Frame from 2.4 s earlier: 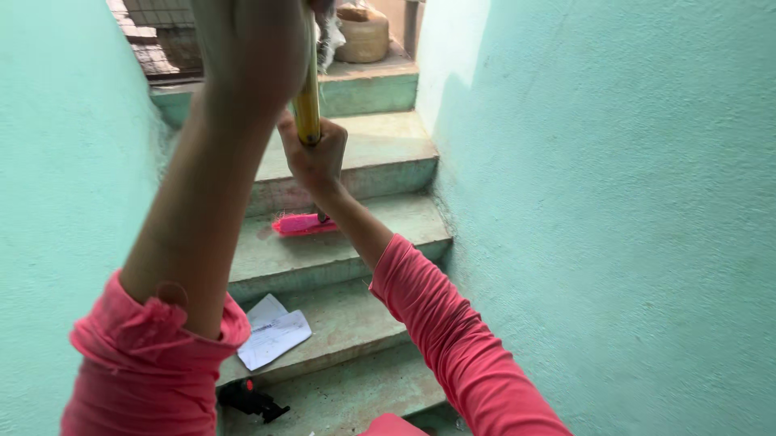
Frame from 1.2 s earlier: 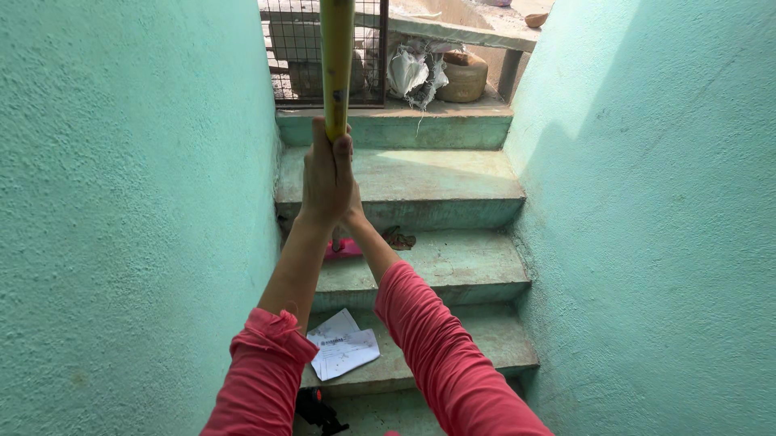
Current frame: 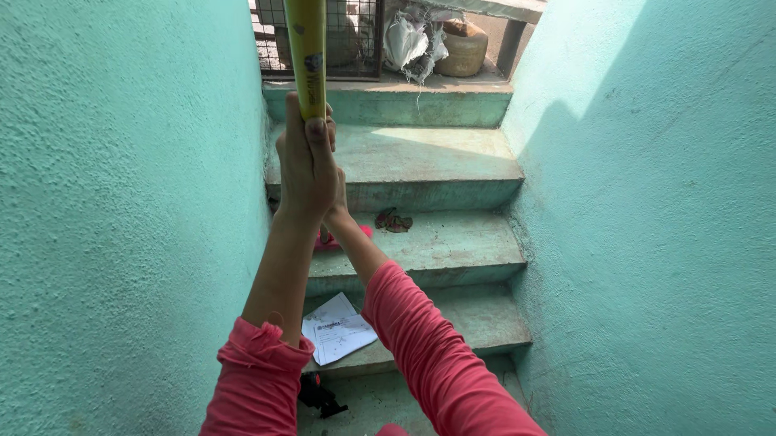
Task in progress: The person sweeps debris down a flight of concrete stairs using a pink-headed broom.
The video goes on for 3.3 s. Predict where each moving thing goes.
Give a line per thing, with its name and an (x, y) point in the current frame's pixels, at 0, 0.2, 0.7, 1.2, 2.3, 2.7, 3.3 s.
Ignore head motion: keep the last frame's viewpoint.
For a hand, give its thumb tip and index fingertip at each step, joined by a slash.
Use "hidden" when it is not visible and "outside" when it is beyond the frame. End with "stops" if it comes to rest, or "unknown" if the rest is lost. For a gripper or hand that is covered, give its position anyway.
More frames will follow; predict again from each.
pink-headed broom with yellow handle: (330, 240) (333, 240) (334, 252) (333, 251) (329, 238) (324, 219) (330, 233)
left hand: (320, 127)/(330, 115) (318, 123)/(335, 104) (304, 98)/(323, 94) (326, 95)/(332, 94) (315, 119)/(320, 109) (313, 117)/(320, 106) (335, 128)/(336, 123)
right hand: (302, 168)/(305, 161) (300, 170)/(304, 164) (300, 174)/(315, 175) (307, 156)/(307, 144) (300, 170)/(309, 173) (297, 170)/(306, 153) (309, 179)/(323, 186)

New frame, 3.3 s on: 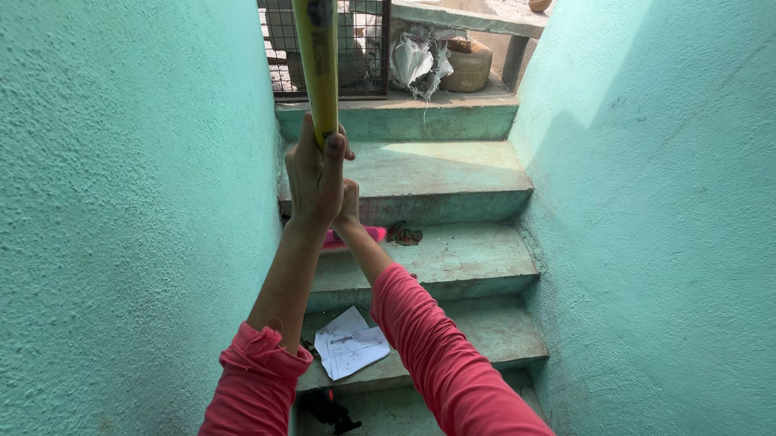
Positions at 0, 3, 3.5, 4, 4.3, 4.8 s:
pink-headed broom with yellow handle: (336, 240) (364, 217) (367, 222) (360, 254) (359, 241) (383, 219)
left hand: (337, 137)/(339, 132) (378, 105)/(377, 117) (379, 97)/(377, 104) unknown
right hand: (316, 188)/(330, 194) (337, 182)/(347, 176) (340, 177)/(352, 170) (334, 186)/(349, 192) (334, 190)/(338, 184) (351, 182)/(358, 171)

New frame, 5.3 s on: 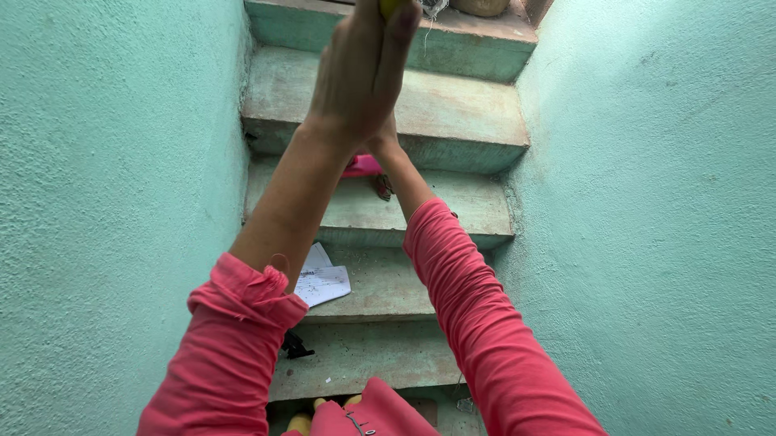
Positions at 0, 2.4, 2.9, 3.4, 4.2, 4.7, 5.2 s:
pink-headed broom with yellow handle: (361, 166) (415, 152) (426, 187) (372, 192) (384, 193) (440, 212) (455, 180)
crumpled brown scrap of debris: (382, 185) (405, 296) stops
left hand: (397, 20)/(392, 31) (623, 87)/(606, 79) (561, 15)/(530, 51) (422, 40)/(435, 31) (431, 52)/(442, 43) (586, 2)/(561, 31) (660, 90)/(634, 88)
right hand: (338, 116)/(354, 101) (459, 127)/(455, 129) (404, 123)/(408, 119) (350, 140)/(359, 143) (355, 143)/(359, 142) (403, 139)/(404, 139) (473, 133)/(471, 133)

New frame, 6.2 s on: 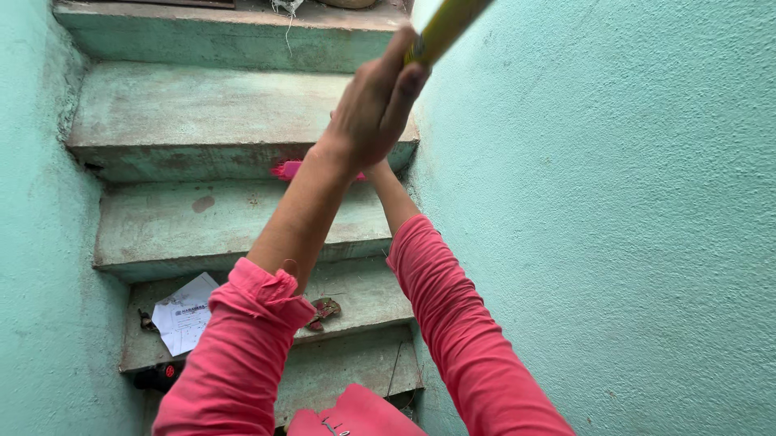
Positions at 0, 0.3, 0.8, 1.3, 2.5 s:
pink-headed broom with yellow handle: (292, 171) (348, 222) (374, 198) (348, 188) (373, 183)
left hand: (416, 74)/(417, 66) (409, 15)/(410, 41) (446, 55)/(443, 39) (499, 95)/(491, 87) (535, 84)/(523, 71)
right hand: (334, 125)/(334, 121) (348, 138)/(347, 137) (360, 138)/(364, 132) (395, 133)/(398, 129) (406, 128)/(409, 128)

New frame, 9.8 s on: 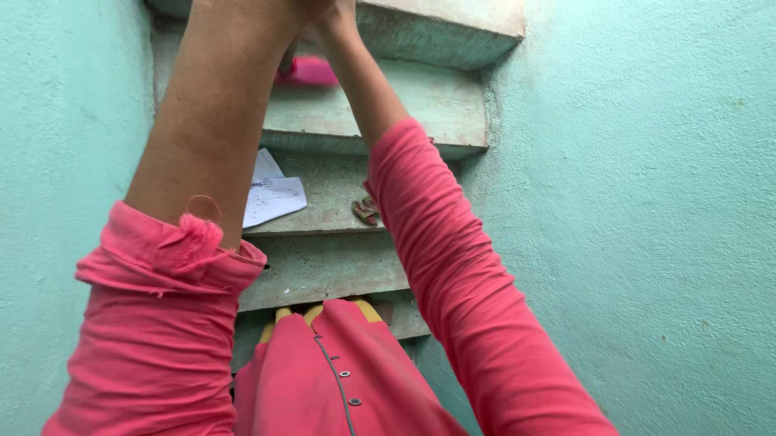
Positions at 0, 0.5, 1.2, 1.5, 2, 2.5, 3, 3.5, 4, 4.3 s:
pink-headed broom with yellow handle: (308, 68) (243, 35) (171, 39) (158, 92) (159, 84) (159, 28) outside (262, 169) (359, 179) (381, 207)
crumpled brown scrap of debris: (367, 211) (367, 211) (367, 211) (367, 211) (367, 211) (367, 211) (367, 211) (367, 211) (367, 211) (351, 228)

